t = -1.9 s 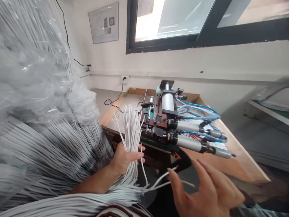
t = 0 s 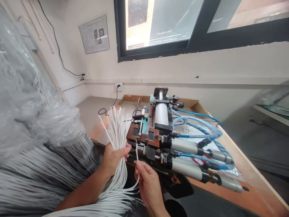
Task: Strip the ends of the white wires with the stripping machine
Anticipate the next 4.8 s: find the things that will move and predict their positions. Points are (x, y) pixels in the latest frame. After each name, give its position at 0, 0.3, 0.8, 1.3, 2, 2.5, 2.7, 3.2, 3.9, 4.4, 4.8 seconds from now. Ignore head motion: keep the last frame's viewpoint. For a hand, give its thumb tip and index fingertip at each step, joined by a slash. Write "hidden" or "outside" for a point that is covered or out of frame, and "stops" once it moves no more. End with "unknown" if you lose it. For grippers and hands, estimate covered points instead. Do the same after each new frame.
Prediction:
bundle of white wires: (119, 148) (116, 148) (118, 153) (114, 155) (116, 157) (117, 146) (118, 144) (120, 152) (119, 157) (120, 158) (121, 162)
single white wire: (138, 163) (131, 171) (131, 178) (136, 180) (128, 166) (138, 156) (138, 152) (139, 158) (148, 165) (148, 166) hidden
left hand: (130, 147)/(129, 146) (125, 147)/(124, 147) (129, 159)/(128, 158) (122, 152)/(122, 150) (124, 158)/(123, 157) (126, 144)/(124, 142) (128, 143)/(125, 141) (130, 155)/(127, 150) (129, 163)/(127, 160) (130, 164)/(129, 160) (132, 171)/(132, 160)
right hand: (137, 161)/(134, 163) (131, 177)/(130, 184) (131, 184)/(131, 191) (137, 188)/(135, 194) (127, 168)/(124, 167) (138, 158)/(136, 159) (138, 156)/(136, 157) (136, 155)/(133, 155) (137, 155)/(136, 158) (138, 156)/(138, 159) (135, 154)/(133, 161)

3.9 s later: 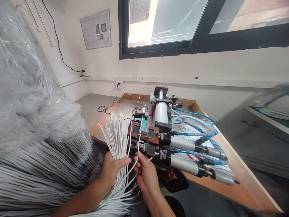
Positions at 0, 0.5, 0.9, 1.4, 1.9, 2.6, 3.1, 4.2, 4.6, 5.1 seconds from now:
bundle of white wires: (120, 154) (121, 154) (123, 158) (118, 159) (118, 160) (117, 158) (118, 154) (123, 156) (119, 160) (120, 161)
bunch of stripped white wires: hidden hidden (144, 158) (150, 164) (146, 159) (149, 159) (147, 170) (149, 159) (147, 163) (147, 159)
left hand: (130, 159)/(128, 157) (132, 160)/(130, 157) (134, 166)/(133, 157) (127, 160)/(125, 159) (128, 163)/(125, 161) (127, 159)/(125, 156) (127, 153)/(125, 150) (133, 159)/(131, 157) (127, 162)/(127, 161) (129, 166)/(128, 162)
right hand: (138, 152)/(137, 155) (139, 153)/(138, 156) (136, 151)/(134, 158) (136, 159)/(134, 164) (135, 155)/(130, 158) (138, 152)/(134, 156) (131, 163)/(129, 162) (138, 151)/(133, 152) (137, 157)/(133, 160) (136, 152)/(132, 155)

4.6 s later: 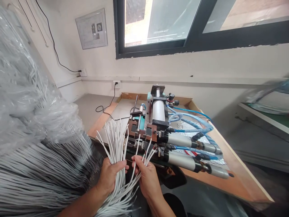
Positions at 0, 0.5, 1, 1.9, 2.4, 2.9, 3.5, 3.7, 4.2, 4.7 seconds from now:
bundle of white wires: (118, 159) (118, 160) (117, 162) (117, 160) (120, 153) (121, 148) (122, 156) (120, 154) (121, 154) (120, 157)
left hand: (126, 161)/(126, 160) (128, 164)/(127, 160) (125, 164)/(124, 162) (127, 160)/(124, 158) (127, 152)/(127, 154) (128, 147)/(125, 146) (132, 159)/(130, 156) (129, 156)/(127, 154) (130, 157)/(129, 155) (129, 158)/(128, 157)
right hand: (136, 155)/(132, 159) (135, 150)/(131, 154) (133, 159)/(133, 164) (134, 176)/(131, 174) (133, 160)/(129, 166) (136, 153)/(136, 163) (133, 154)/(131, 158) (135, 152)/(132, 154) (133, 149)/(131, 153) (134, 155)/(133, 159)

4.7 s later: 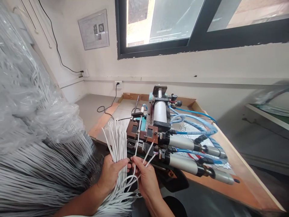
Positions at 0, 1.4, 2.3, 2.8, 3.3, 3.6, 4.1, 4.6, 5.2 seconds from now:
bunch of stripped white wires: (145, 162) (147, 162) (148, 168) (147, 163) (149, 164) (149, 161) (149, 163) (147, 159) (148, 169)
left hand: (128, 159)/(128, 158) (127, 156)/(125, 153) (127, 161)/(126, 160) (128, 162)/(125, 159) (126, 157)/(124, 156) (127, 156)/(124, 154) (127, 157)/(125, 155) (128, 156)/(125, 153) (126, 161)/(125, 160)
right hand: (134, 157)/(132, 160) (134, 154)/(133, 157) (136, 160)/(133, 161) (133, 158)/(131, 161) (136, 157)/(136, 160) (135, 154)/(136, 159) (134, 156)/(134, 158) (135, 151)/(134, 155) (134, 162)/(133, 166)

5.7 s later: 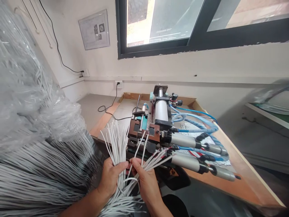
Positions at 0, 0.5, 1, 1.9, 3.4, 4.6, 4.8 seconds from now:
bundle of white wires: (120, 160) (119, 158) (118, 158) (117, 150) (121, 152) (121, 148) (121, 146)
bunch of stripped white wires: (148, 166) (149, 162) (150, 167) (150, 169) (152, 166) (150, 158) (148, 158)
left hand: (128, 162)/(128, 161) (128, 160)/(125, 158) (127, 159)/(125, 158) (126, 151)/(124, 149) (130, 153)/(128, 150) (129, 148)/(127, 145) (129, 147)/(127, 143)
right hand: (133, 158)/(131, 162) (136, 156)/(134, 159) (137, 161)/(135, 164) (132, 162)/(130, 162) (136, 160)/(134, 165) (136, 153)/(135, 156) (135, 152)/(135, 156)

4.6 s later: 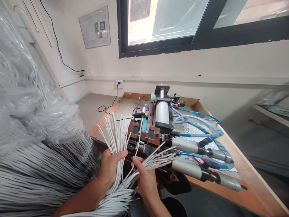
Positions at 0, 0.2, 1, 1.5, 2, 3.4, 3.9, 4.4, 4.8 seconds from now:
bundle of white wires: (119, 152) (119, 150) (120, 151) (120, 149) (121, 157) (116, 169) (115, 169) (113, 166) (115, 162)
bunch of stripped white wires: (149, 163) (147, 163) (147, 166) (148, 163) (148, 166) (146, 174) (145, 171) (138, 211) hidden
left hand: (127, 152)/(125, 149) (127, 151)/(125, 147) (129, 151)/(128, 150) (129, 147)/(127, 146) (129, 160)/(128, 159) (124, 170)/(122, 172) (123, 169)/(121, 171) (123, 164)/(121, 167) (123, 155)/(123, 157)
right hand: (134, 157)/(134, 160) (134, 156)/(134, 160) (133, 160)/(132, 161) (136, 156)/(136, 160) (135, 159)/(134, 162) (132, 168)/(130, 171) (131, 167)/(130, 175) (152, 197)/(157, 204) (110, 212)/(109, 197)

